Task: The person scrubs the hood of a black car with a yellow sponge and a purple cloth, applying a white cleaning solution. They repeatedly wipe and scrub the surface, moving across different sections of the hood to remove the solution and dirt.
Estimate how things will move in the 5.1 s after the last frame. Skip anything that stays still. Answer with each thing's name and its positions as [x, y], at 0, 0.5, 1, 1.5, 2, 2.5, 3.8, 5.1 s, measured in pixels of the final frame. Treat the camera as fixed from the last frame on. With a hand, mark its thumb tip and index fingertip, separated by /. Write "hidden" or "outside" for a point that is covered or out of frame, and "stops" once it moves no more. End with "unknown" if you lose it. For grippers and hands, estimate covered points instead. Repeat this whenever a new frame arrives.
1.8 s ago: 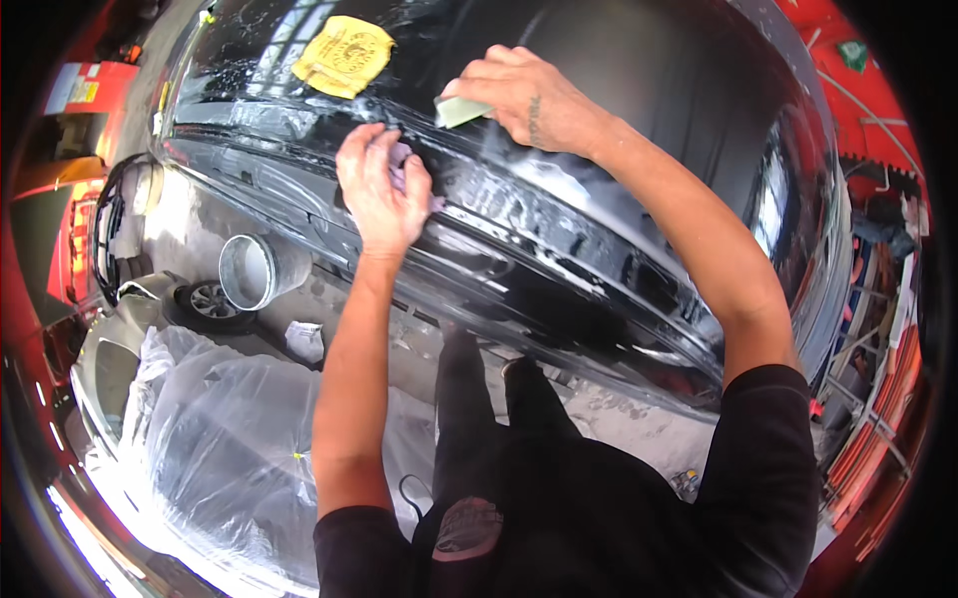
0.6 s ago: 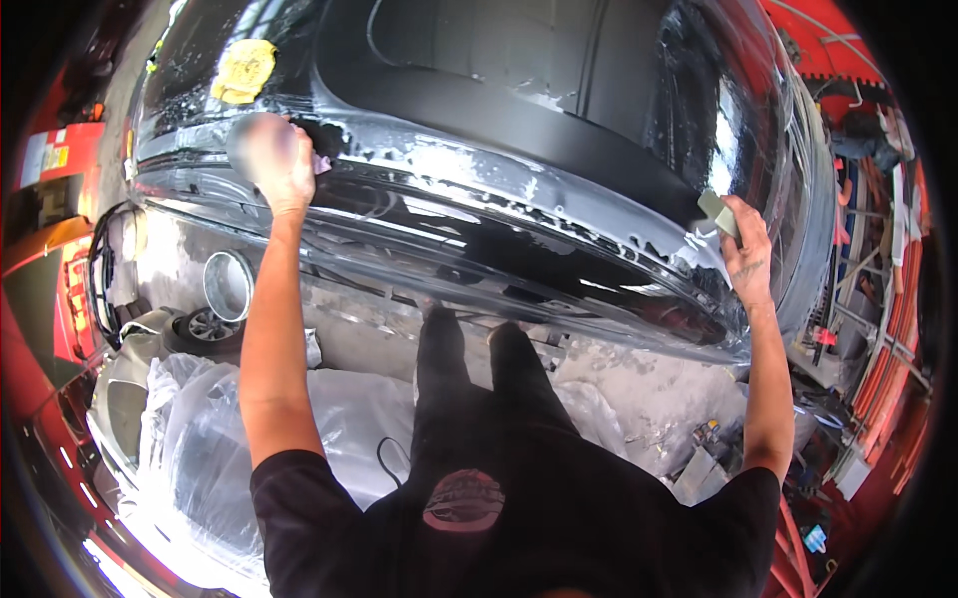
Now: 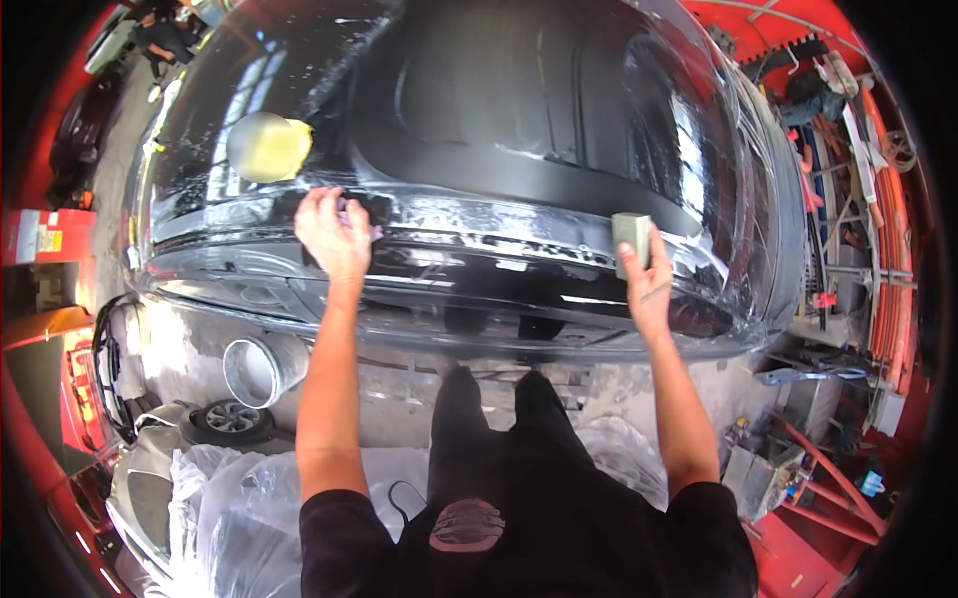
yellow sandpaper sheet: [275, 149] [298, 135] [282, 146] [466, 191] [531, 250] [542, 262] [678, 187] [662, 209]
gray-green sanding block: [632, 244] [521, 260] [515, 297] [505, 213] [559, 240] [556, 273] [684, 191] [666, 213]
purple cloth: [352, 220] [342, 223] [342, 223] [342, 223] [342, 223] [342, 223] [341, 185] [306, 208]
left hand: [353, 203]/[338, 189] [294, 150]/[285, 112] [274, 127]/[272, 118] [447, 183]/[439, 162] [526, 247]/[528, 216] [531, 284]/[524, 260] [340, 169]/[323, 147] [322, 202]/[301, 174]
right hand: [626, 244]/[641, 219] [517, 274]/[536, 235] [500, 310]/[525, 274] [496, 240]/[531, 183] [549, 266]/[580, 222] [538, 317]/[564, 262] [671, 211]/[688, 184] [656, 233]/[672, 207]

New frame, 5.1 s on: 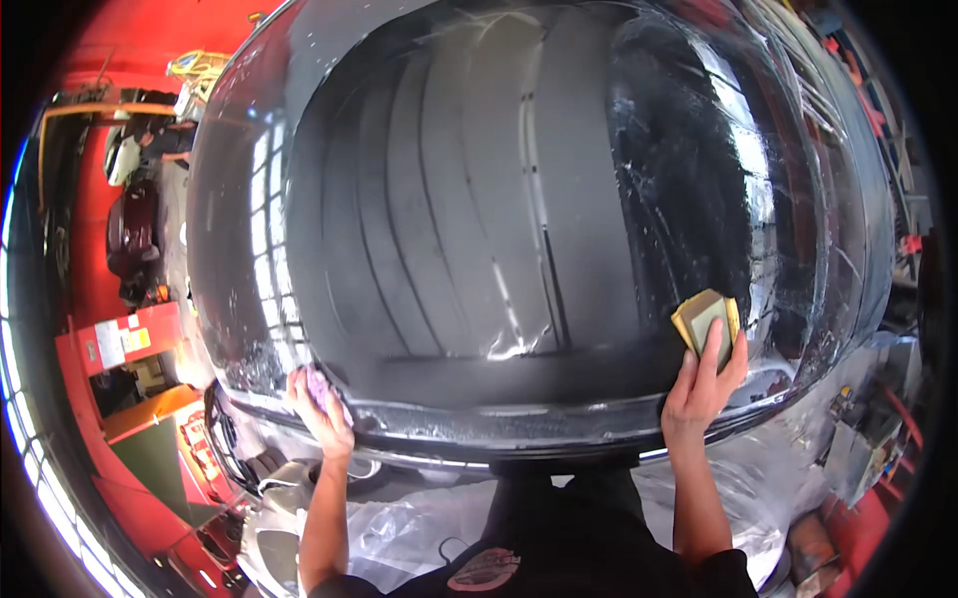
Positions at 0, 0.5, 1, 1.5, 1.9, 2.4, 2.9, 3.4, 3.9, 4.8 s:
yellow sandpaper sheet: [704, 324] [721, 299] [749, 287] [580, 334] [440, 170] [401, 170] [372, 154] [360, 134] [355, 159] [382, 58]
gray-green sanding block: [709, 327] [727, 300] [753, 288] [587, 337] [445, 169] [406, 179] [374, 149] [361, 129] [358, 157] [385, 56]
purple cloth: [322, 393] [332, 379] [328, 379] [331, 388] [336, 382] [327, 255] [285, 255] [282, 237] [278, 232] [286, 232]
left hand: [330, 395]/[301, 374] [335, 378]/[315, 359] [362, 388]/[335, 365] [351, 387]/[328, 374] [366, 385]/[337, 367] [343, 231]/[340, 222] [301, 248]/[286, 237] [299, 233]/[283, 217] [299, 236]/[282, 217] [313, 239]/[299, 224]
right hand: [695, 357]/[717, 321] [716, 327]/[735, 298] [743, 309]/[761, 279] [596, 365]/[583, 336] [468, 206]/[437, 170] [419, 219]/[399, 184] [406, 176]/[373, 145] [394, 156]/[360, 130] [392, 182]/[351, 151] [404, 77]/[387, 50]

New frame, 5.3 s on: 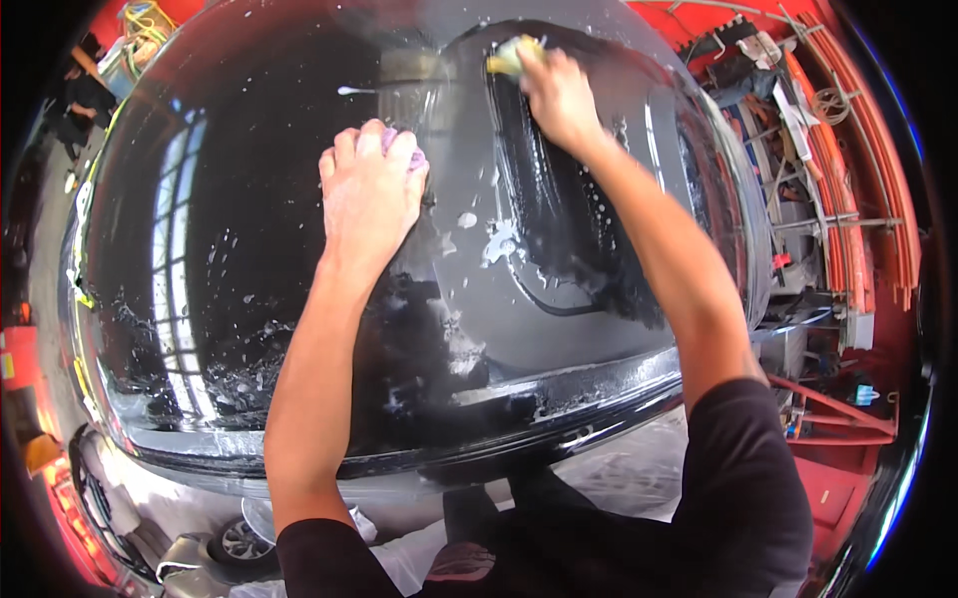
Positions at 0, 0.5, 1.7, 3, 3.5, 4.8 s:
yellow sandpaper sheet: [512, 57] [512, 70] [534, 132] [569, 179] [584, 199] [659, 93]
gray-green sanding block: [518, 55] [518, 68] [541, 131] [576, 177] [593, 198] [662, 95]
left hand: [423, 175]/[412, 145] [416, 172]/[404, 142] [427, 168]/[418, 140] [412, 170]/[403, 142] [409, 171]/[401, 141] [408, 152]/[399, 126]
right hand: [532, 90]/[525, 60] [533, 99]/[523, 64] [564, 159]/[540, 123] [592, 211]/[578, 171] [606, 233]/[595, 191] [663, 109]/[667, 88]

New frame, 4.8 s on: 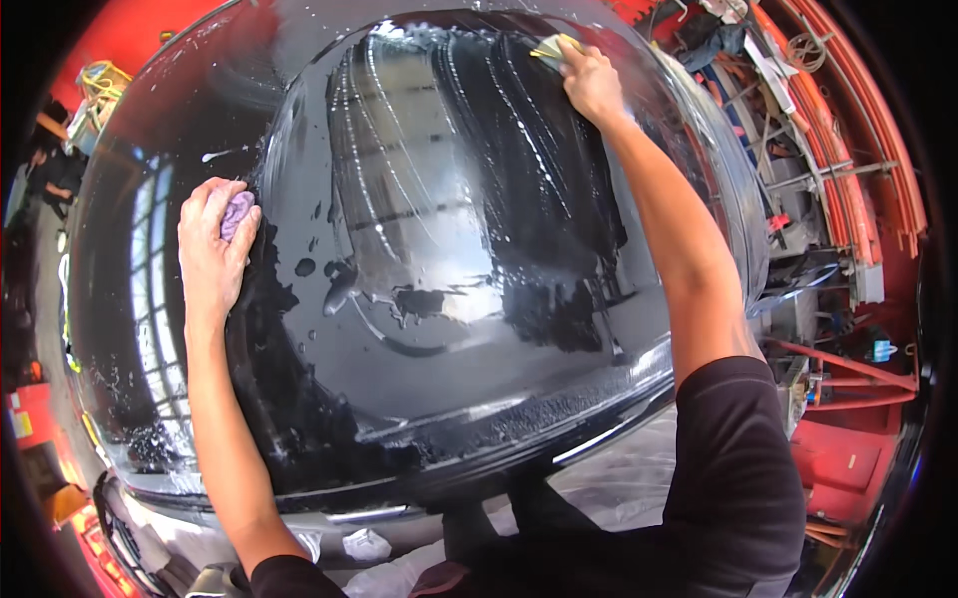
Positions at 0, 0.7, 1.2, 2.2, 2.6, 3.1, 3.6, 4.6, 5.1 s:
yellow sandpaper sheet: [554, 49] [574, 165] [576, 150] [604, 168] [534, 86] [547, 110] [572, 104] [549, 43] [540, 43]
gray-green sanding block: [558, 51] [582, 163] [581, 150] [611, 168] [539, 84] [554, 107] [579, 101] [553, 43] [545, 43]
purple cloth: [233, 214] [245, 217] [256, 195] [257, 192] [251, 192] [250, 192] [253, 192] [257, 192] [264, 186]
left hand: [252, 212]/[240, 189] [266, 217]/[247, 194] [276, 198]/[260, 175] [277, 197]/[261, 171] [272, 198]/[257, 173] [272, 192]/[258, 171] [271, 194]/[257, 173] [275, 189]/[262, 167] [283, 186]/[269, 165]
right hand: [564, 66]/[562, 41] [597, 196]/[583, 153] [599, 181]/[586, 140] [621, 197]/[613, 158] [557, 117]/[543, 79] [571, 138]/[558, 102] [591, 134]/[582, 102] [564, 64]/[559, 39] [554, 67]/[546, 41]

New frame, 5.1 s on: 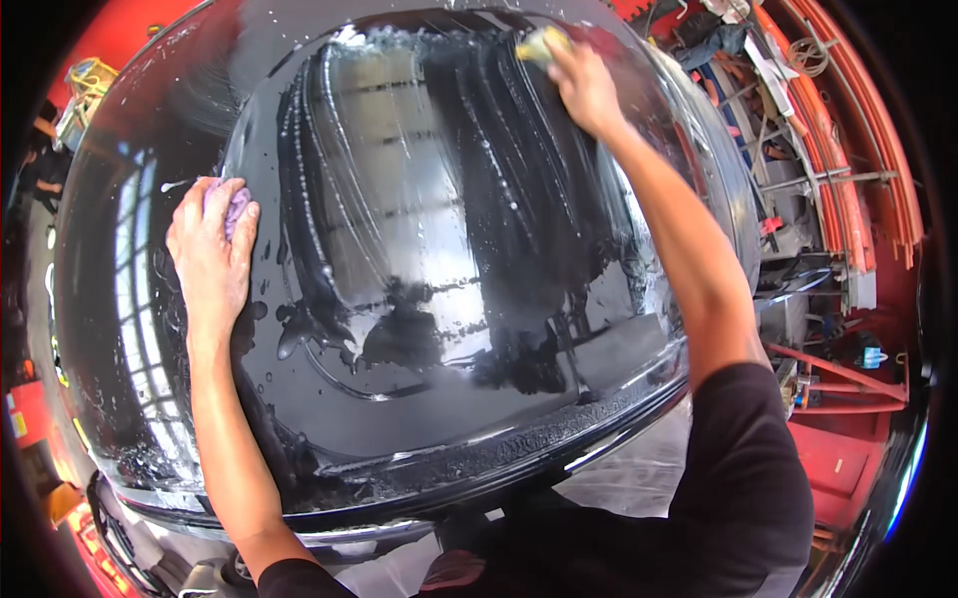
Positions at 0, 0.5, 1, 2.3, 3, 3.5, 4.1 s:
yellow sandpaper sheet: [540, 45] [521, 46] hidden [601, 273] [463, 104] [382, 199] [273, 219]
gray-green sanding block: [546, 45] [528, 46] hidden [611, 272] [471, 100] [389, 194] [275, 209]
purple cloth: [229, 208] [230, 209] [224, 197] [245, 192] [245, 199] hidden hidden
left hand: [249, 208]/[235, 184] [241, 207]/[230, 184] [245, 196]/[231, 172] [262, 195]/[245, 168] [262, 194]/[245, 174] [265, 181]/[248, 170] [244, 179]/[231, 165]
right hand: [555, 72]/[548, 43] [541, 70]/[532, 40] [592, 110]/[595, 84] [616, 296]/[611, 260] [497, 119]/[472, 88] [433, 224]/[395, 204] [337, 238]/[302, 214]

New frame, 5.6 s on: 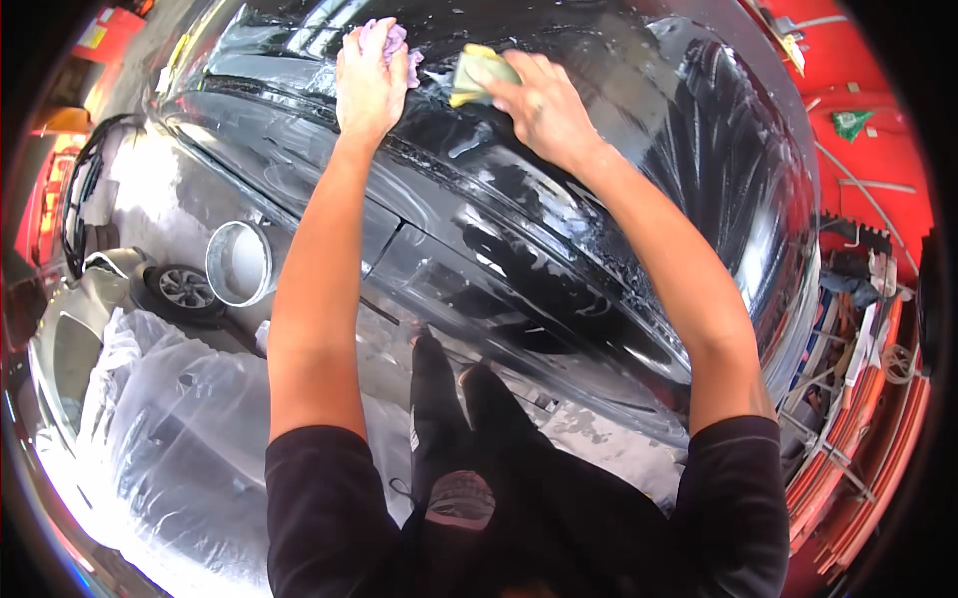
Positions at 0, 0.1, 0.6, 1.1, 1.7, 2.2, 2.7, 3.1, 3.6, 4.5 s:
yellow sandpaper sheet: [477, 76] [541, 140] [498, 108] [478, 105] [587, 168] [574, 160] [585, 167] [458, 56] [493, 29] [448, 71]
gray-green sanding block: [486, 75] [548, 140] [506, 106] [486, 102] [595, 167] [584, 159] [593, 167] [465, 54] [500, 26] [456, 67]
purple cloth: [388, 52] [380, 57] [340, 61] [340, 62] [350, 54] [346, 57] [343, 57] [341, 60] [341, 57] [353, 50]
left hand: [403, 48]/[391, 20] [390, 51]/[379, 24] [357, 52]/[344, 26] [358, 53]/[342, 25] [364, 51]/[349, 23] [361, 51]/[344, 24] [354, 50]/[342, 24] [355, 55]/[341, 27] [357, 52]/[345, 23] [364, 53]/[353, 22]
right hand: [507, 107]/[481, 82] [569, 172]/[545, 145] [531, 133]/[506, 113] [516, 129]/[483, 108] [604, 199]/[585, 170] [596, 190]/[572, 162] [608, 195]/[584, 171] [494, 84]/[463, 61] [523, 55]/[501, 33] [490, 89]/[446, 70]

